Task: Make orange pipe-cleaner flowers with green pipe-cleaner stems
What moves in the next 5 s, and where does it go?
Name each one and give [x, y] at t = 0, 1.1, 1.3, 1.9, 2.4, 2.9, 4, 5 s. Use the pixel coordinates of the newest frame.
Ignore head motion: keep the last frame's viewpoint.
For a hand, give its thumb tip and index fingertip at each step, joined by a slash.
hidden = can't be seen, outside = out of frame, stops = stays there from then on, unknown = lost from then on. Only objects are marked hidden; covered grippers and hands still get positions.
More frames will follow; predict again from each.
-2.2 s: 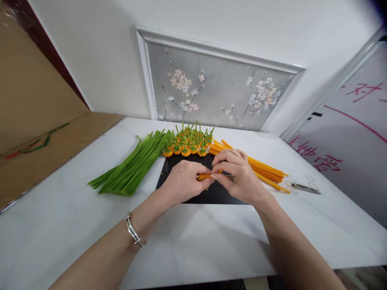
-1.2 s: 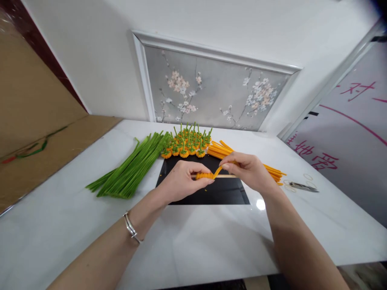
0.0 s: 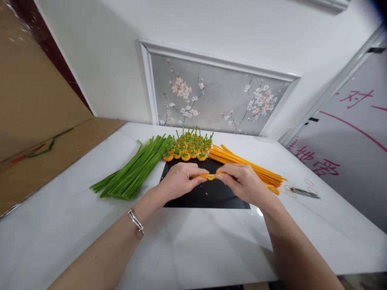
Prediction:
orange pipe cleaner: [209, 176] [205, 169] [205, 171] [213, 181] [212, 174] [207, 164] [206, 167] [213, 176]
thin wooden stick: [204, 176] [201, 167] [202, 170] [207, 181] [210, 174] [203, 164] [203, 165] [211, 178]
left hand: [206, 179]/[210, 177] [202, 171]/[207, 165] [202, 172]/[207, 167] [211, 185]/[216, 184] [211, 177]/[217, 174] [207, 169]/[210, 163] [202, 167]/[207, 173] [210, 180]/[213, 183]
right hand: [217, 175]/[217, 181] [215, 183]/[220, 191] [215, 179]/[216, 188] [220, 170]/[217, 172] [220, 177]/[217, 181] [219, 172]/[213, 173] [217, 171]/[213, 171] [219, 168]/[216, 170]

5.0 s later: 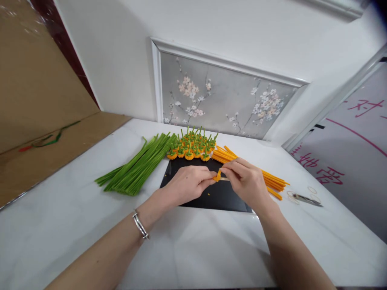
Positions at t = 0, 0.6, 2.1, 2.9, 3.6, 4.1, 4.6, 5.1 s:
orange pipe cleaner: [218, 176] [218, 185] [217, 174] [217, 171] [214, 168] [220, 177] [218, 177] [209, 173]
thin wooden stick: [215, 178] [215, 184] [215, 173] [215, 171] [209, 164] [213, 177] [214, 177] [206, 168]
left hand: [214, 180]/[216, 183] [219, 187]/[218, 185] [219, 177]/[223, 172] [217, 172]/[219, 171] [210, 168]/[214, 164] [216, 179]/[220, 175] [221, 181]/[221, 179] [206, 170]/[209, 167]
right hand: [224, 168]/[221, 170] [221, 178]/[225, 183] [224, 178]/[224, 184] [222, 178]/[226, 189] [223, 182]/[234, 192] [230, 168]/[227, 174] [221, 172]/[235, 184] [216, 183]/[225, 193]

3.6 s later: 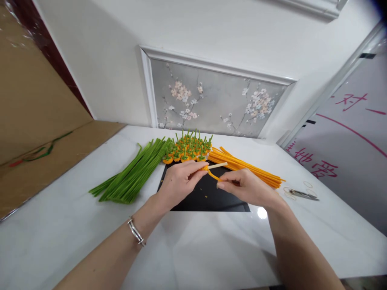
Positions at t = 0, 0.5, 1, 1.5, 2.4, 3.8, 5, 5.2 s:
orange pipe cleaner: [209, 171] [215, 180] [214, 180] [205, 176] [208, 177] [208, 177] [200, 175] [204, 173]
thin wooden stick: [204, 168] [209, 180] [209, 180] [202, 172] [205, 177] [203, 179] [196, 175] [200, 171]
left hand: [205, 171]/[209, 167] [212, 182]/[215, 178] [217, 184]/[216, 182] [202, 174]/[205, 170] [205, 179]/[213, 169] [204, 178]/[210, 177] [201, 176]/[205, 176] [203, 172]/[206, 171]
right hand: [219, 184]/[230, 193] [224, 170]/[222, 176] [217, 174]/[231, 185] [213, 186]/[222, 195] [215, 173]/[218, 180] [214, 169]/[212, 172] [210, 175]/[208, 179] [208, 182]/[207, 177]

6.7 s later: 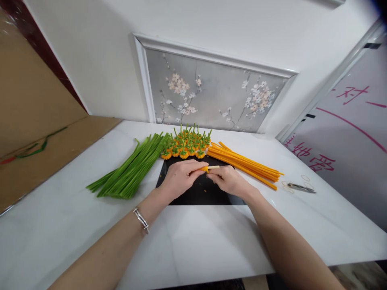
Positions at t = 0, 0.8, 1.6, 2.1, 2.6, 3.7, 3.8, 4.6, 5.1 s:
thin wooden stick: [203, 168] [202, 166] [203, 169] [205, 172] [201, 166] [204, 174] [205, 174] [195, 174] [195, 174]
left hand: [202, 170]/[210, 166] [201, 168]/[208, 164] [199, 169]/[208, 167] [202, 173]/[211, 168] [198, 168]/[208, 162] [203, 175]/[212, 171] stops
right hand: [209, 175]/[214, 183] [210, 176]/[218, 185] [216, 166]/[211, 169] [216, 164]/[217, 172] [212, 179]/[222, 186] [215, 167]/[213, 171] [216, 169]/[215, 174] [209, 171]/[214, 180] [210, 170]/[214, 179]

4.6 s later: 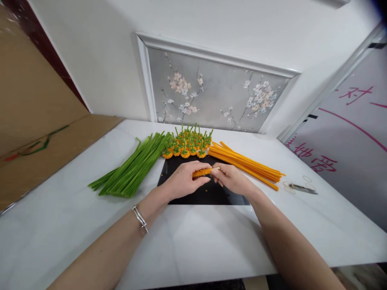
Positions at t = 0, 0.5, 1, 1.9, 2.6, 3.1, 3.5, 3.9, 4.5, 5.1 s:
thin wooden stick: [197, 173] [196, 173] [201, 170] [189, 168] [194, 175] [192, 173] [184, 169] [190, 173] [194, 176] [188, 170]
left hand: [207, 177]/[214, 171] [206, 177]/[215, 170] [205, 172]/[211, 171] [200, 166]/[203, 160] [206, 176]/[210, 177] [204, 172]/[211, 169] [197, 167]/[204, 160] [202, 175]/[208, 172] [207, 177]/[214, 174] [201, 169]/[208, 167]
right hand: [210, 170]/[216, 180] [211, 170]/[215, 179] [212, 167]/[215, 177] [210, 178]/[214, 186] [216, 165]/[213, 166] [213, 173]/[210, 179] [212, 178]/[211, 183] [214, 168]/[210, 170] [215, 169]/[216, 175] [213, 178]/[216, 185]

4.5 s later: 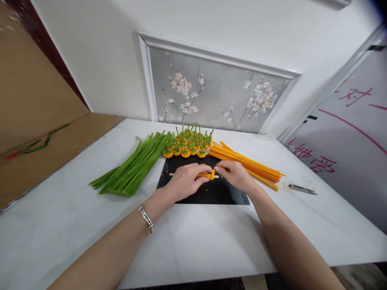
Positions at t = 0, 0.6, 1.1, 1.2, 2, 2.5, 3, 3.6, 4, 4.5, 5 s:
orange pipe cleaner: [209, 176] [205, 167] [206, 170] [207, 171] [208, 167] [207, 167] [211, 175] [210, 172] [207, 167] [202, 167] [202, 167]
thin wooden stick: [195, 176] [189, 170] [188, 170] [190, 171] [193, 170] [189, 171] [194, 175] [189, 169] stops
left hand: [207, 177]/[214, 173] [202, 169]/[209, 166] [201, 171]/[207, 169] [203, 172]/[209, 170] [206, 170]/[213, 165] [202, 170]/[210, 165] [209, 177]/[214, 175] [207, 171]/[208, 173] [204, 167]/[207, 168] stops
right hand: [215, 169]/[216, 175] [213, 178]/[216, 185] [215, 171]/[212, 177] [216, 168]/[212, 172] [215, 167]/[220, 177] [213, 171]/[216, 180] [214, 170]/[226, 178] [212, 172]/[219, 175] [214, 162]/[215, 169] [213, 170]/[205, 168] [212, 168]/[206, 165]

